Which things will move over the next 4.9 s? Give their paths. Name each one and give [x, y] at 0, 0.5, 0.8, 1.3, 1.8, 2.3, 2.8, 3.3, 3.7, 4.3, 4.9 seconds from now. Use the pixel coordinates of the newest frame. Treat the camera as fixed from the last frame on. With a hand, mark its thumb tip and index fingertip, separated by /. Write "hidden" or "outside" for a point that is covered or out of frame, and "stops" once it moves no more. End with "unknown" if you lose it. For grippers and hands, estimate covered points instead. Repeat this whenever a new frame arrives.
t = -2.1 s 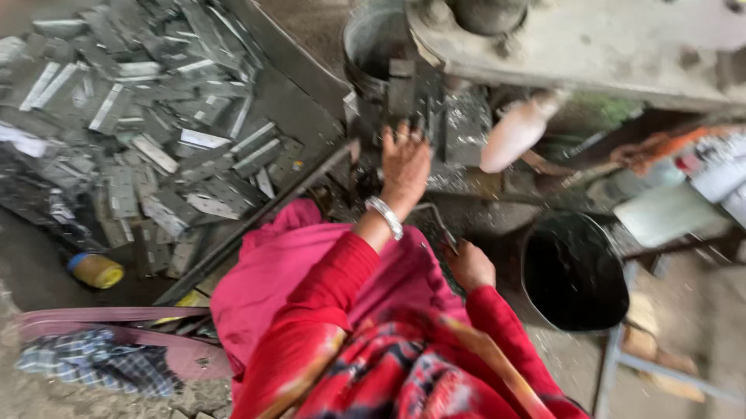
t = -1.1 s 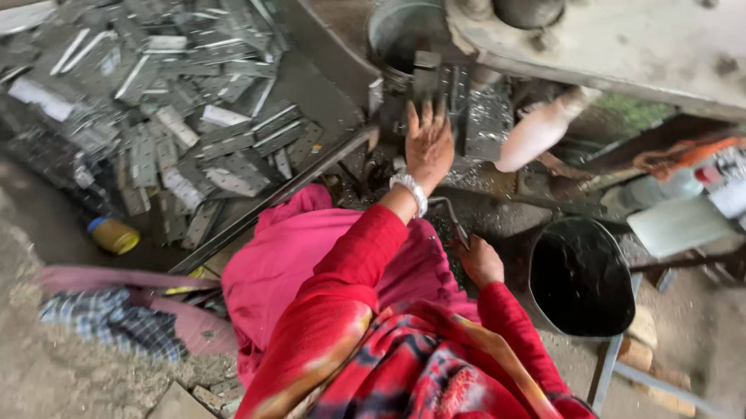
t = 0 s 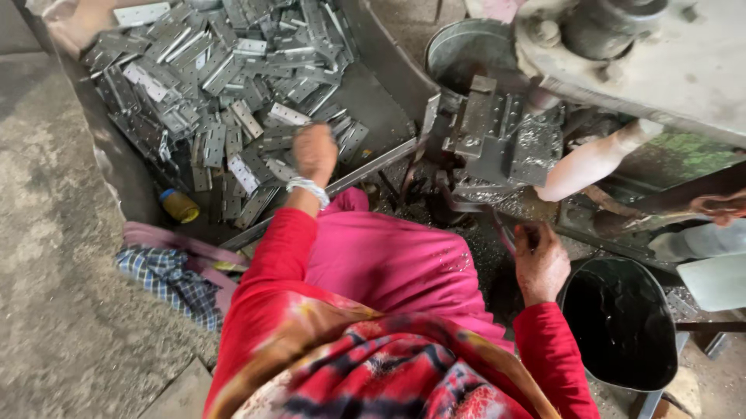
bent metal press lever: [506, 234] [504, 234] [503, 232] [496, 245] [489, 252] [489, 249] [497, 238] [499, 232] [510, 236] [500, 228] [495, 243]
small stack of steel hinges: [319, 130] [481, 147] [499, 165] [486, 147] [483, 147] [480, 142] [490, 126] [495, 148] [503, 125] [494, 140] [492, 141]
left hand: [329, 143]/[323, 138] [475, 166]/[473, 165] [494, 183]/[507, 160] [490, 172]/[489, 157] [486, 171]/[485, 162] [485, 161]/[483, 154] [488, 154]/[493, 135] [477, 188]/[486, 167] [509, 166]/[513, 158] [503, 172]/[492, 167] [494, 172]/[488, 152]
right hand: [518, 230]/[529, 232] [519, 231]/[527, 233] [511, 233]/[524, 236] [489, 250]/[510, 256] [489, 266]/[498, 270] [487, 259]/[505, 267] [493, 257]/[511, 266] [518, 227]/[543, 226] [530, 218]/[546, 215] [513, 226]/[536, 223] [493, 252]/[510, 257]

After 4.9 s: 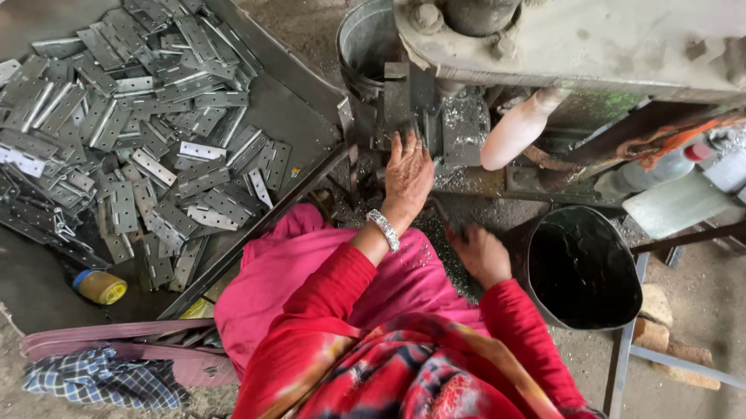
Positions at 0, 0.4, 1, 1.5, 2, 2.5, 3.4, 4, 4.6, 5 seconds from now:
bent metal press lever: [449, 223] [450, 212] [447, 225] [453, 233] [450, 230] [456, 211] [457, 212] [453, 218] stops
small stack of steel hinges: [420, 126] [416, 123] [413, 107] [415, 108] [409, 103] hidden hidden hidden hidden hidden
small stack of steel hinges: hidden hidden hidden hidden hidden [250, 144] [269, 125] [292, 156] [301, 152] [304, 127]
left hand: [429, 156]/[419, 137] [428, 162]/[419, 149] [423, 132]/[426, 126] [424, 131]/[424, 110] [424, 129]/[422, 102] [258, 154]/[253, 139] [280, 133]/[280, 120] [296, 161]/[284, 146] [303, 164]/[290, 130] [308, 133]/[299, 123]
right hand: [448, 233]/[466, 234] [451, 230]/[468, 238] [446, 235]/[462, 241] [445, 240]/[460, 246] [446, 240]/[462, 243] [473, 197]/[492, 200] [466, 203]/[480, 201] [462, 210]/[475, 208] stops

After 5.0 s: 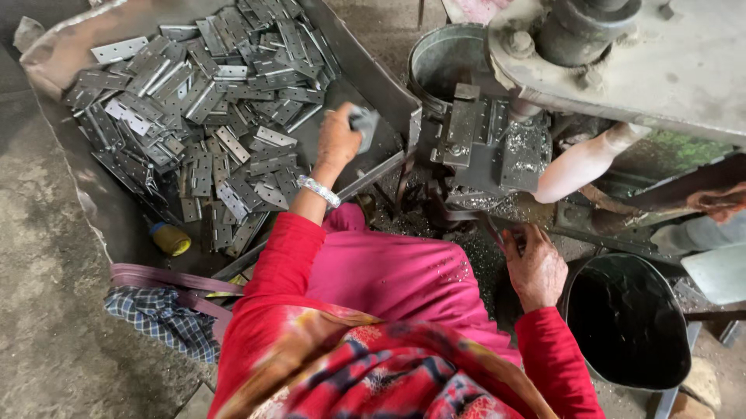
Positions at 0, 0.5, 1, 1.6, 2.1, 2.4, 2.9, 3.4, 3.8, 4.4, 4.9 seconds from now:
bent metal press lever: [494, 234] [493, 235] [493, 231] [484, 241] [479, 248] [483, 238] [482, 235] [481, 247] [487, 224] [497, 228] [488, 230]
small stack of steel hinges: [362, 126] [453, 156] [466, 148] [465, 144] [466, 141] [467, 140] [465, 133] [469, 122] [470, 139] [480, 130] [477, 133]
left hand: [365, 132]/[359, 121] [443, 162]/[452, 152] [474, 179]/[469, 167] [472, 174]/[463, 168] [476, 168]/[471, 149] [468, 172]/[466, 159] [467, 159]/[465, 154] [473, 147]/[473, 134] [462, 178]/[469, 150] [489, 165]/[479, 156] [482, 164]/[474, 160]
right hand: [506, 232]/[517, 232] [504, 235]/[515, 233] [484, 243]/[504, 245] [478, 254]/[494, 252] [483, 257]/[497, 263] [484, 248]/[498, 258] [482, 256]/[500, 265] [479, 261]/[488, 260] [506, 218]/[523, 214] [514, 213]/[522, 216] [494, 246]/[514, 248]

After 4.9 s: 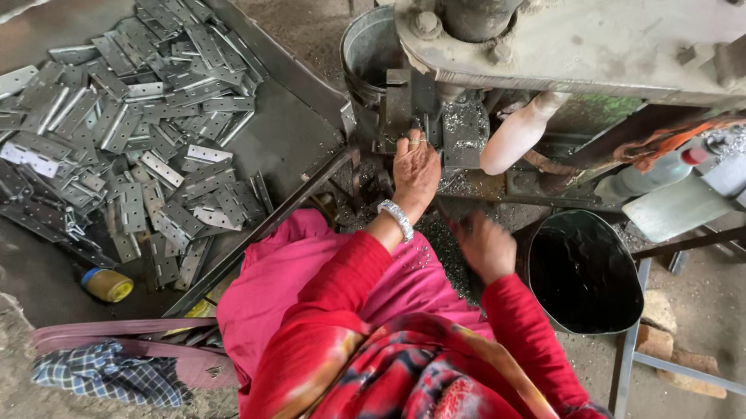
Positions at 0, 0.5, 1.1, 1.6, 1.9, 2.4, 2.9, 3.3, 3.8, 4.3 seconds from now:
bent metal press lever: [448, 216] [447, 224] [453, 235] [454, 236] [469, 221] [463, 217] [496, 205] [473, 187] [457, 206] [453, 234]
small stack of steel hinges: [421, 125] [414, 120] [414, 118] [414, 109] hidden hidden hidden hidden hidden hidden
small stack of steel hinges: hidden hidden hidden hidden [367, 167] [346, 160] [451, 203] [443, 120] [419, 142] [420, 130]
left hand: [431, 154]/[423, 151] [427, 149]/[421, 145] [426, 141]/[419, 123] [432, 140]/[423, 124] [369, 178]/[366, 174] [338, 172]/[339, 155] [446, 206]/[442, 180] [445, 132]/[457, 121] [433, 164]/[431, 157] [437, 157]/[430, 144]
right hand: [456, 231]/[475, 229] [452, 237]/[471, 242] [446, 246]/[461, 253] [448, 250]/[465, 254] [468, 233]/[492, 225] [469, 227]/[489, 216] [448, 227]/[445, 225] [481, 159]/[499, 147] [474, 206]/[482, 216] [451, 243]/[469, 252]

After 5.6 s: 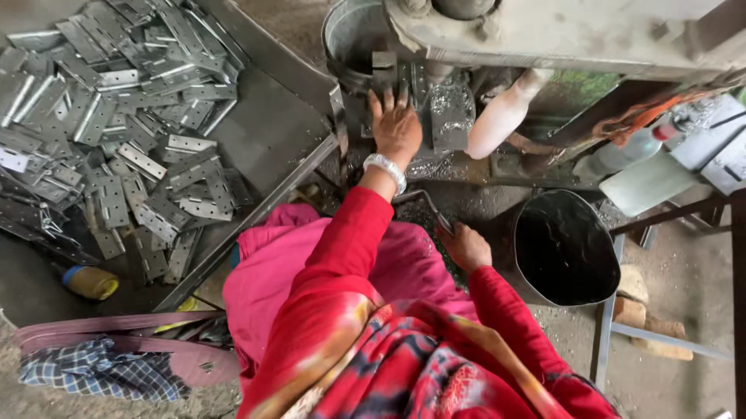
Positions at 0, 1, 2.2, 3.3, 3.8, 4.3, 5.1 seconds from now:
bent metal press lever: [443, 221] [442, 188] [450, 226] [451, 208] [472, 229] [444, 197] [443, 228]
small stack of steel hinges: [403, 93] [413, 121] [411, 99] hidden hidden hidden hidden
small stack of steel hinges: hidden hidden hidden [220, 189] [357, 180] [420, 134] [406, 125]
left hand: [414, 121]/[412, 109] [419, 152]/[414, 139] [419, 123]/[414, 118] [251, 173]/[232, 168] [361, 171]/[355, 163] [414, 154]/[425, 137] [421, 148]/[416, 148]
right hand: [434, 230]/[454, 236] [451, 181]/[468, 178] [444, 229]/[460, 234] [460, 198]/[472, 202] [400, 199]/[403, 180] [444, 169]/[466, 147] [440, 238]/[454, 243]

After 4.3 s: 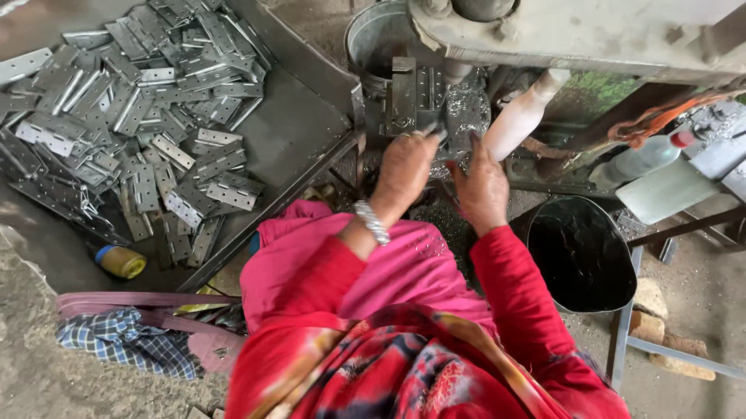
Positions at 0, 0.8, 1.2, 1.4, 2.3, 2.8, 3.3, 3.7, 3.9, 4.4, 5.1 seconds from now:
bent metal press lever: [450, 193] [450, 227] [458, 226] [453, 212] [449, 219] [450, 211] [457, 203] [451, 194] [450, 197] [455, 205] [456, 221]
small stack of steel hinges: [429, 132] [415, 123] [425, 121] [420, 122] [415, 109] [417, 110] [427, 99] [428, 130] [426, 120] [423, 122] [419, 109]
left hand: [422, 151]/[433, 135] [430, 145]/[425, 146] [434, 134]/[427, 122] [429, 146]/[423, 135] [424, 131]/[422, 120] [425, 137]/[422, 122] [445, 130]/[443, 113] [433, 160]/[428, 155] [435, 139]/[428, 131] [439, 146]/[425, 131] [434, 126]/[428, 112]
right hand: [451, 166]/[474, 145] [448, 236]/[462, 242] [451, 221]/[468, 230] [452, 224]/[472, 230] [452, 223]/[469, 234] [452, 213]/[472, 208] [466, 190]/[477, 190] [460, 190]/[478, 188] [458, 202]/[477, 202] [453, 216]/[474, 216] [450, 227]/[467, 234]

